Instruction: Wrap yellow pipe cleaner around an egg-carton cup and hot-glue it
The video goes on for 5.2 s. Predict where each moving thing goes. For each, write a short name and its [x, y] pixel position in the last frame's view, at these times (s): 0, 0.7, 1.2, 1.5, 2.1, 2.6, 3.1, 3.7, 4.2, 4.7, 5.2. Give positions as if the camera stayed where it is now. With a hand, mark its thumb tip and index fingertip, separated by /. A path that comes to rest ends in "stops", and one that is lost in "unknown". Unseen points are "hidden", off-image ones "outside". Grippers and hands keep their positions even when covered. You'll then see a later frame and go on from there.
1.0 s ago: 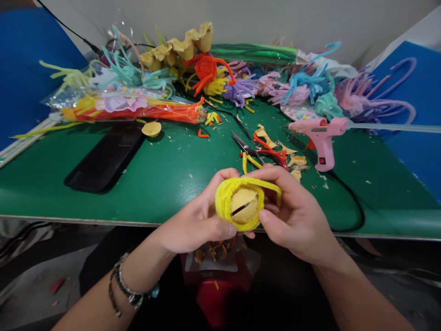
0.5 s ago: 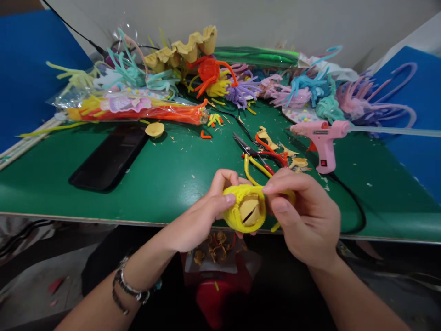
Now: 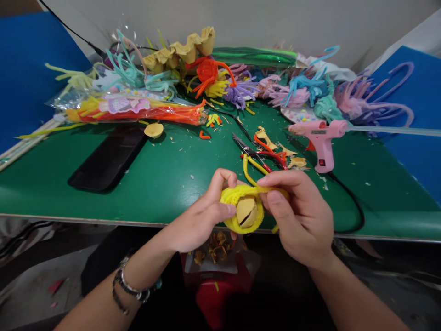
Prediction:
egg-carton cup wrapped in yellow pipe cleaner: [243, 209] [234, 201] [240, 208] [239, 209] [232, 199] [236, 203] [245, 217] [237, 201] [215, 168] [217, 166] [215, 165]
pink hot glue gun: [320, 138] [320, 138] [320, 138] [320, 138] [320, 138] [320, 138] [320, 138] [320, 138] [320, 138] [335, 129] hidden
left hand: [237, 205]/[233, 193] [227, 204]/[224, 184] [235, 205]/[222, 194] [230, 207]/[225, 196] [228, 198]/[219, 184] [228, 196]/[232, 174] [238, 205]/[255, 193] [231, 194]/[243, 183] [210, 161]/[223, 161] [207, 157]/[222, 158] [207, 149]/[214, 158]
right hand: [265, 191]/[256, 189] [255, 192]/[243, 196] [255, 194]/[241, 200] [254, 195]/[241, 201] [252, 193]/[241, 198] [254, 190]/[246, 197] [254, 190]/[244, 196] [267, 181]/[259, 179] [307, 156]/[306, 156] [322, 151]/[326, 148] [281, 166]/[303, 167]

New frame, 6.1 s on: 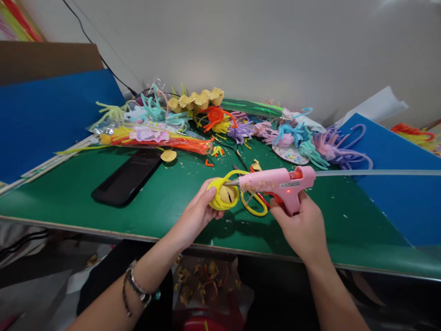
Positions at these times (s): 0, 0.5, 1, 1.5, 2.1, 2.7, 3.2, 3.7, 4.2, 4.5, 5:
egg-carton cup wrapped in yellow pipe cleaner: [223, 194] [223, 193] [220, 191] [220, 190] [217, 188] [213, 185] [212, 185] [213, 184] [214, 186] [215, 187] [220, 191]
left hand: [222, 184]/[226, 184] [222, 184]/[224, 183] [220, 185]/[220, 181] [219, 184]/[219, 180] [219, 184]/[215, 178] [214, 181]/[211, 175] [214, 181]/[210, 174] [214, 181]/[211, 175] [215, 183]/[212, 175] [216, 184]/[213, 177] [223, 192]/[217, 181]

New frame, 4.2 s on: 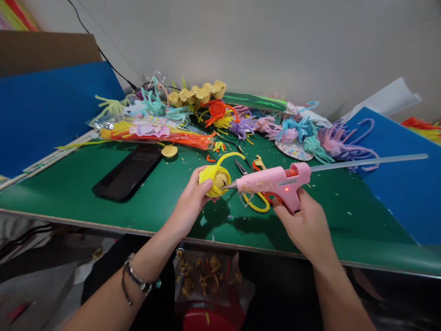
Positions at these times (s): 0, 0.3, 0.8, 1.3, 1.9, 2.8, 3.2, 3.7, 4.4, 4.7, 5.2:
egg-carton cup wrapped in yellow pipe cleaner: [216, 181] [217, 182] [221, 186] [215, 183] [220, 191] [234, 212] [234, 210] [234, 210] [227, 207] stops
pink hot glue gun: [280, 182] [281, 182] [286, 178] [316, 168] [311, 173] stops
left hand: [217, 178]/[214, 170] [218, 179]/[215, 172] [225, 187]/[219, 177] [211, 180]/[214, 174] [215, 184]/[225, 180] [232, 213]/[240, 201] [229, 212]/[237, 198] [232, 210]/[238, 198] [224, 207]/[229, 192] stops
right hand: [275, 199]/[276, 197] [276, 200]/[276, 195] [270, 195]/[279, 194] [308, 182]/[309, 180] [317, 196]/[319, 200] [246, 201]/[243, 201] [250, 205]/[242, 208] [248, 208]/[240, 211] [249, 205]/[240, 205] [250, 202]/[242, 203] [250, 203]/[242, 202]

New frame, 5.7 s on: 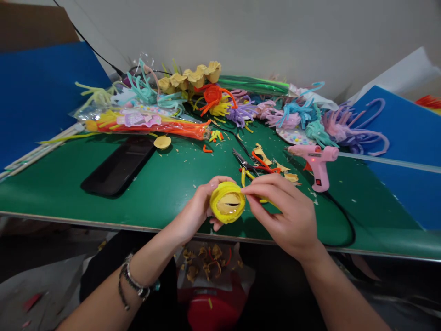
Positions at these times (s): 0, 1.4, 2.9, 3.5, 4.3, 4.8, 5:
egg-carton cup wrapped in yellow pipe cleaner: [227, 202] [232, 209] [231, 209] [227, 204] [227, 198] [230, 192] [230, 193]
left hand: [223, 183]/[232, 188] [230, 206]/[236, 195] [231, 207]/[240, 194] [225, 201]/[233, 186] [195, 166]/[194, 166] [184, 167]/[177, 169] [180, 168]/[172, 170]
right hand: [249, 192]/[241, 195] [248, 197]/[241, 201] [246, 203]/[236, 208] [246, 199]/[239, 201] [247, 188]/[240, 190] [250, 186]/[245, 182] [252, 184]/[248, 181]

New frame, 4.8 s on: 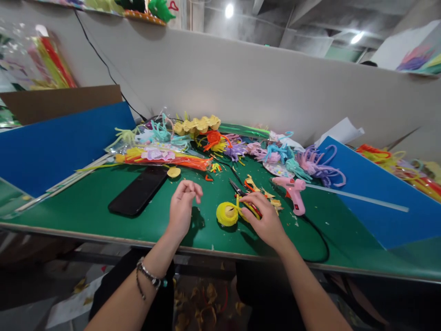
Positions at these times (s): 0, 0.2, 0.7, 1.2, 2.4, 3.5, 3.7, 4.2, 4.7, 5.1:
long yellow pipe cleaner: hidden hidden hidden hidden hidden [238, 147] [273, 158] [336, 250] [309, 226] [307, 226]
left hand: [197, 192]/[192, 193] [194, 192]/[189, 194] [200, 189]/[190, 194] [217, 190]/[214, 197] [192, 161]/[196, 157] [200, 168]/[197, 162] [204, 169]/[202, 161] [245, 208]/[246, 211] stops
right hand: [242, 207]/[238, 204] [244, 206]/[241, 204] [253, 205]/[249, 204] [263, 198]/[257, 197] [202, 160]/[203, 159] [281, 114]/[275, 124] [325, 100]/[312, 111] [272, 200]/[267, 206] [252, 209]/[246, 212] [251, 209]/[244, 208]

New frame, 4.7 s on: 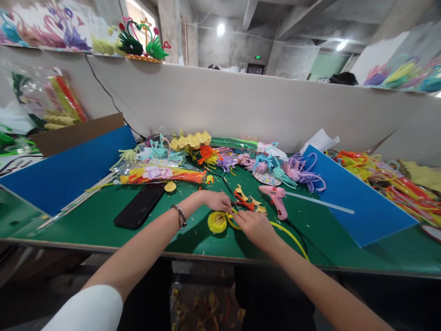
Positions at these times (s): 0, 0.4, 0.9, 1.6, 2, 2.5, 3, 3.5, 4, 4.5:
egg-carton cup wrapped in yellow pipe cleaner: [217, 222] [217, 221] [218, 220] [220, 214] [212, 215] [211, 215] [219, 218] [208, 218] [205, 224] [212, 228]
long yellow pipe cleaner: [283, 229] [283, 229] [279, 239] [274, 257] [279, 256] [286, 255] [278, 257] [288, 212] [286, 210] [278, 212]
left hand: [232, 218]/[235, 215] [232, 217]/[233, 215] [229, 216]/[231, 219] [231, 207]/[231, 210] [227, 209]/[226, 210] [221, 209]/[220, 211] [231, 204]/[228, 210] [228, 207]/[224, 210] [220, 216]/[218, 218] [226, 218]/[222, 222]
right hand: [237, 216]/[233, 219] [236, 216]/[231, 216] [239, 217]/[231, 217] [235, 201]/[234, 206] [234, 206]/[231, 208] [229, 208]/[225, 213] [232, 195]/[234, 212] [233, 201]/[233, 209] [234, 214]/[229, 219] [230, 218]/[236, 229]

